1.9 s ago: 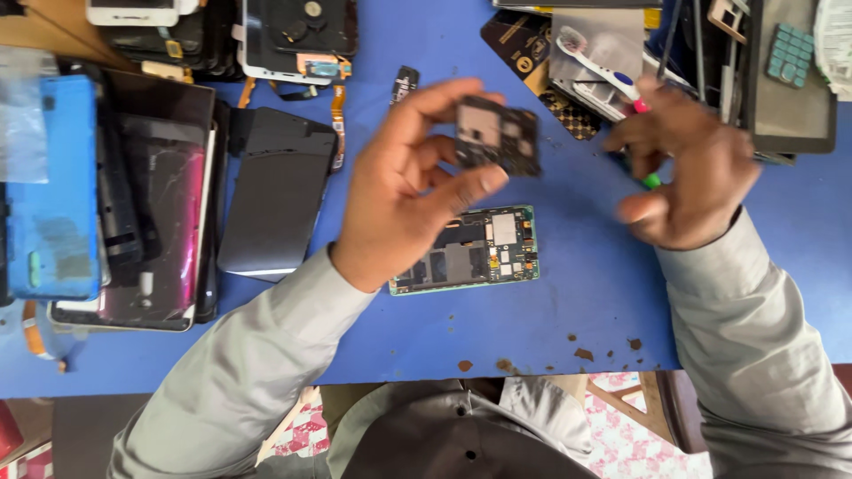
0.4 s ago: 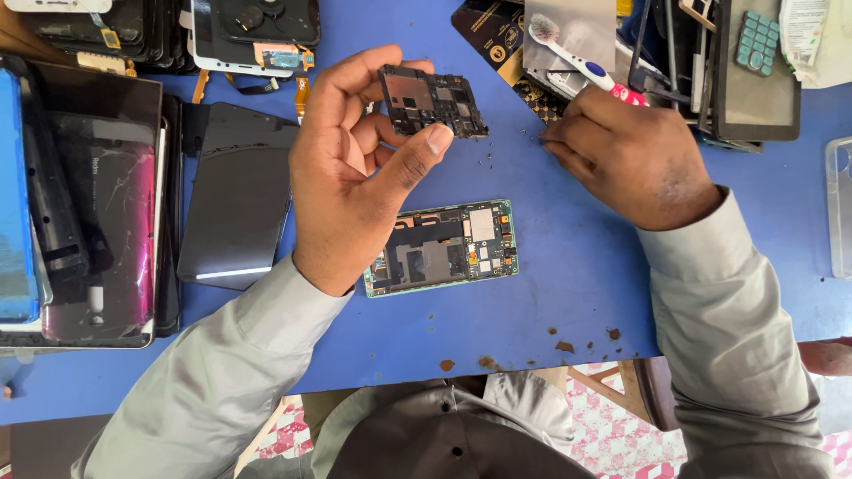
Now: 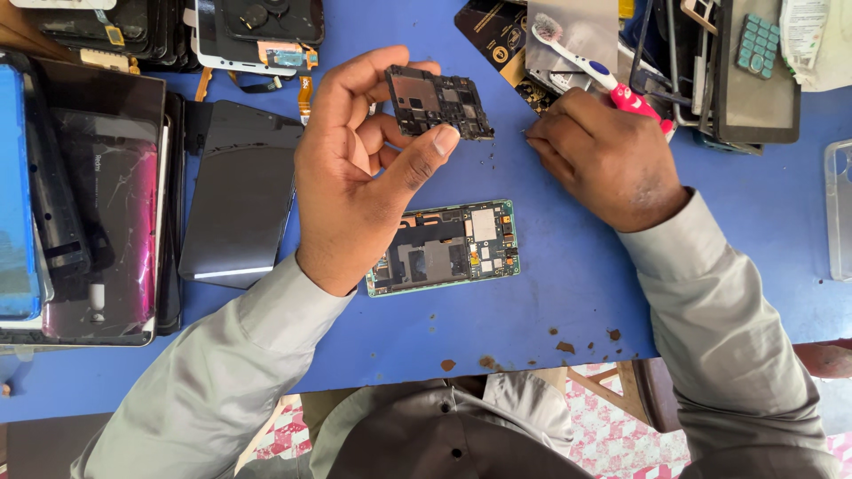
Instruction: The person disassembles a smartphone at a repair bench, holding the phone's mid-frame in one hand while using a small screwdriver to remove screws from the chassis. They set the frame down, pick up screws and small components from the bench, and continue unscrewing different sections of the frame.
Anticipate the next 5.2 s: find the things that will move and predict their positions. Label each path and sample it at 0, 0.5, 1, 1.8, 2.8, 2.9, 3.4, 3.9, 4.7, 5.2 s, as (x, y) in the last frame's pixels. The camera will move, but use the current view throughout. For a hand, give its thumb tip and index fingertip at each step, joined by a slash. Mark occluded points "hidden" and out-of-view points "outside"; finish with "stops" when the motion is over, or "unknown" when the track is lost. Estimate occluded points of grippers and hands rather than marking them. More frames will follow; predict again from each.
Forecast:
black phone mid-frame: (439, 104) (441, 104) (441, 104) (440, 103) (421, 129) (414, 133) stops
green and black screwdriver: hidden hidden hidden hidden (628, 150) (616, 127) (524, 164) (518, 163) (528, 170) (515, 180)
left hand: (450, 141)/(399, 69) (454, 141)/(405, 69) (453, 139)/(407, 69) (452, 138)/(404, 67) (423, 123)/(425, 65) (415, 117)/(427, 62) (413, 115)/(428, 68) (418, 114)/(430, 71) (412, 110)/(425, 67) (412, 108)/(426, 65)
right hand: (534, 143)/(543, 136) (546, 142)/(542, 127) (551, 132)/(541, 123) (586, 116)/(593, 114) (620, 156)/(637, 140) (615, 153)/(624, 136) (535, 171)/(507, 143) (532, 167)/(491, 135) (539, 173)/(504, 154) (506, 180)/(497, 165)

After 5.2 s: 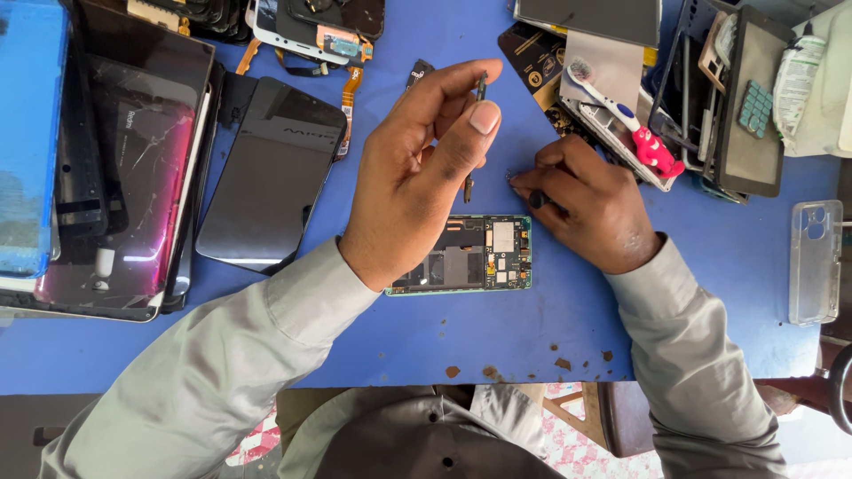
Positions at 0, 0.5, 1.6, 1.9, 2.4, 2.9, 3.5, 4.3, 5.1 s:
black phone mid-frame: (475, 138) (476, 140) (474, 139) (473, 140) (467, 138) (469, 138) (499, 143) (516, 162) (545, 197)
green and black screwdriver: (539, 200) (552, 192) (536, 192) (551, 185) (588, 178) (540, 207) (666, 212) (643, 175) (671, 182)
left hand: (488, 116)/(494, 79) (488, 116)/(495, 80) (488, 120)/(493, 82) (486, 122)/(492, 81) (478, 121)/(481, 80) (480, 121)/(483, 81) (499, 142)/(500, 81) (494, 140)/(529, 120) (522, 210)/(542, 160)
right hand: (528, 199)/(525, 183) (539, 191)/(529, 170) (518, 194)/(516, 169) (545, 179)/(532, 158) (571, 171)/(567, 156) (537, 204)/(522, 186) (743, 204)/(663, 170) (602, 195)/(614, 173) (638, 224)/(645, 167)

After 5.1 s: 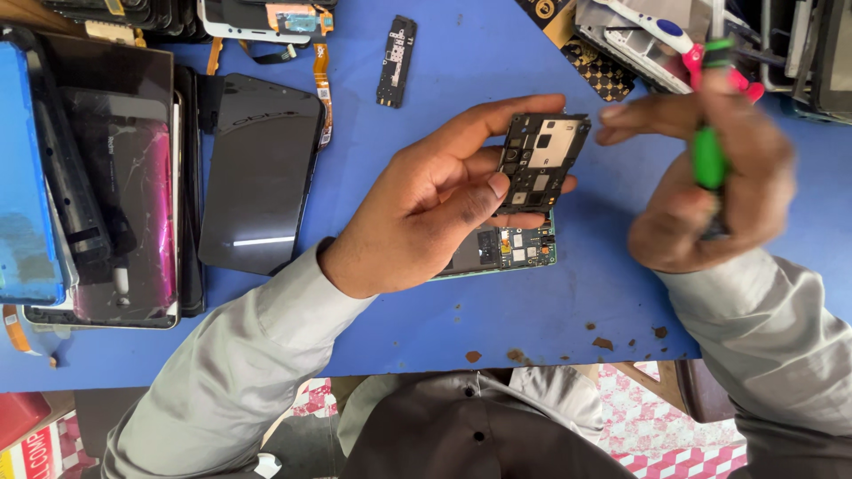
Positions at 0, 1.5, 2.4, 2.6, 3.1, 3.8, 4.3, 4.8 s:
black phone mid-frame: (542, 161) (520, 148) (512, 145) (511, 143) (493, 143) (490, 148) (481, 150) (485, 157)
green and black screwdriver: (711, 122) (586, 213) (576, 205) (585, 204) (595, 209) (595, 205) (591, 204) (625, 207)
left hand: (511, 183)/(538, 113) (510, 152)/(524, 121) (505, 145)/(511, 108) (504, 139)/(508, 87) (494, 138)/(498, 96) (500, 143)/(495, 111) (492, 140)/(504, 103) (496, 142)/(505, 118)
right hand: (662, 186)/(675, 104) (558, 206)/(562, 198) (546, 216)/(555, 195) (552, 213)/(562, 188) (571, 210)/(573, 190) (570, 207)/(573, 187) (552, 210)/(569, 184) (576, 219)/(600, 181)

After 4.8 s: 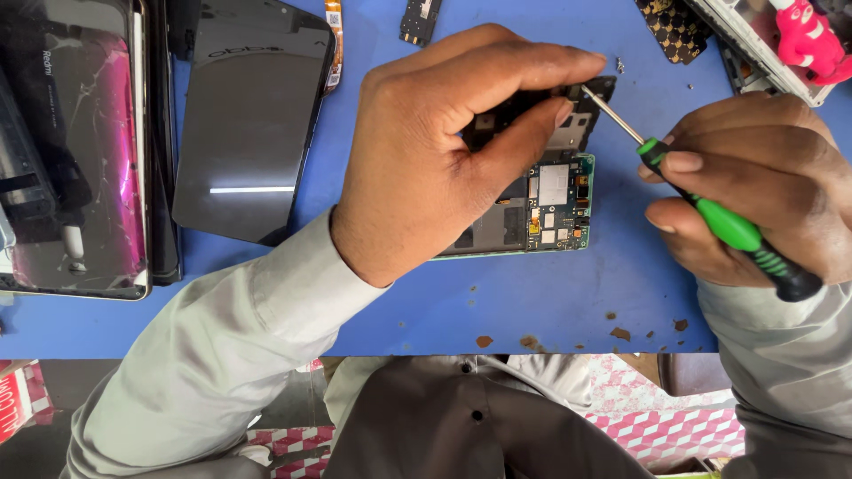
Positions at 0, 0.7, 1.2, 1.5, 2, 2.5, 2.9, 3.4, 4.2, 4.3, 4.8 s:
green and black screwdriver: (699, 197) (701, 200) (704, 190) (710, 205) (748, 179) (747, 169) (740, 179) (715, 197) (700, 202) (700, 206) (688, 213)
left hand: (559, 104)/(586, 72) (555, 115)/(565, 37) (565, 121)/(559, 43) (566, 117)/(566, 85) (570, 127)/(570, 81) (566, 131)/(567, 87) (562, 114)/(545, 61) (563, 115)/(557, 58) (569, 116)/(563, 67) (567, 117)/(562, 70) (566, 122)/(572, 76)
right hand: (631, 204)/(674, 162) (635, 221)/(685, 156) (646, 222)/(686, 153) (674, 193)/(683, 167) (743, 171)/(724, 145) (756, 155)/(718, 131) (725, 201)/(705, 141) (641, 204)/(699, 161) (635, 174)/(655, 152) (634, 179)/(642, 148) (625, 164)/(646, 143)

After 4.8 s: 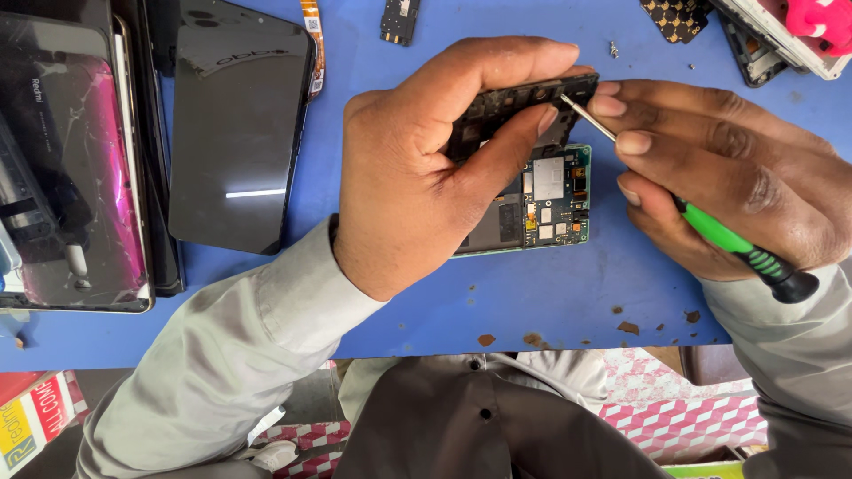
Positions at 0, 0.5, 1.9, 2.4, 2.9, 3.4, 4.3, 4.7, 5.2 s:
black phone mid-frame: (522, 117) (526, 120) (525, 121) (532, 126) (532, 132) (529, 131) (532, 127) (529, 124) (527, 122)
green and black screwdriver: (682, 204) (680, 212) (696, 193) (705, 203) (736, 208) (716, 209) (704, 207) (689, 209) (656, 222)
left hand: (548, 114)/(547, 67) (553, 121)/(550, 72) (555, 120)/(546, 69) (561, 125)/(553, 75) (561, 131)/(560, 78) (558, 134)/(556, 78) (559, 129)/(557, 76) (553, 128)/(555, 69) (548, 125)/(549, 74)
right hand: (616, 154)/(631, 132) (614, 166)/(636, 142) (635, 148)/(643, 139) (642, 180)/(658, 145) (677, 154)/(642, 111) (662, 160)/(650, 140) (659, 168)/(665, 146) (638, 168)/(649, 153) (600, 174)/(622, 150)

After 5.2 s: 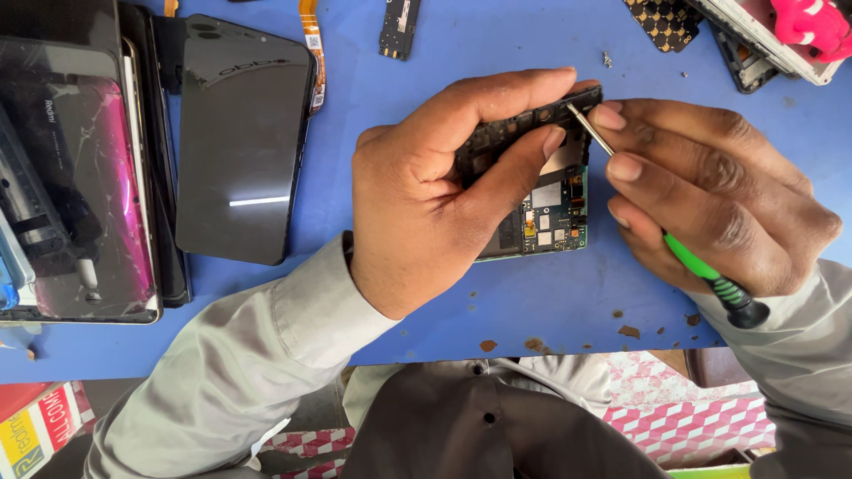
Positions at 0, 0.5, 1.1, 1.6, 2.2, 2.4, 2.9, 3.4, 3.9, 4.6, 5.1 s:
black phone mid-frame: (530, 134) (533, 143) (487, 92) (466, 81) (465, 80) (464, 77) (472, 82) stops
green and black screwdriver: (658, 229) (660, 237) (786, 158) outside outside (842, 91) (675, 85) (676, 83) (673, 80) (695, 105) outside
left hand: (551, 137)/(551, 89) (558, 145)/(564, 92) (509, 82)/(505, 33) (490, 70)/(481, 29) (488, 69)/(481, 13) (489, 70)/(477, 25) (498, 72)/(486, 32) (496, 81)/(489, 28) (507, 72)/(497, 27) (510, 70)/(500, 21) (501, 76)/(499, 21)
right hand: (602, 183)/(623, 161) (599, 211)/(622, 185) (677, 132)/(680, 72) outside outside (778, 5)/outside (618, 86)/(649, 57) (639, 89)/(650, 59) (640, 92)/(651, 59) (649, 120)/(659, 96) outside

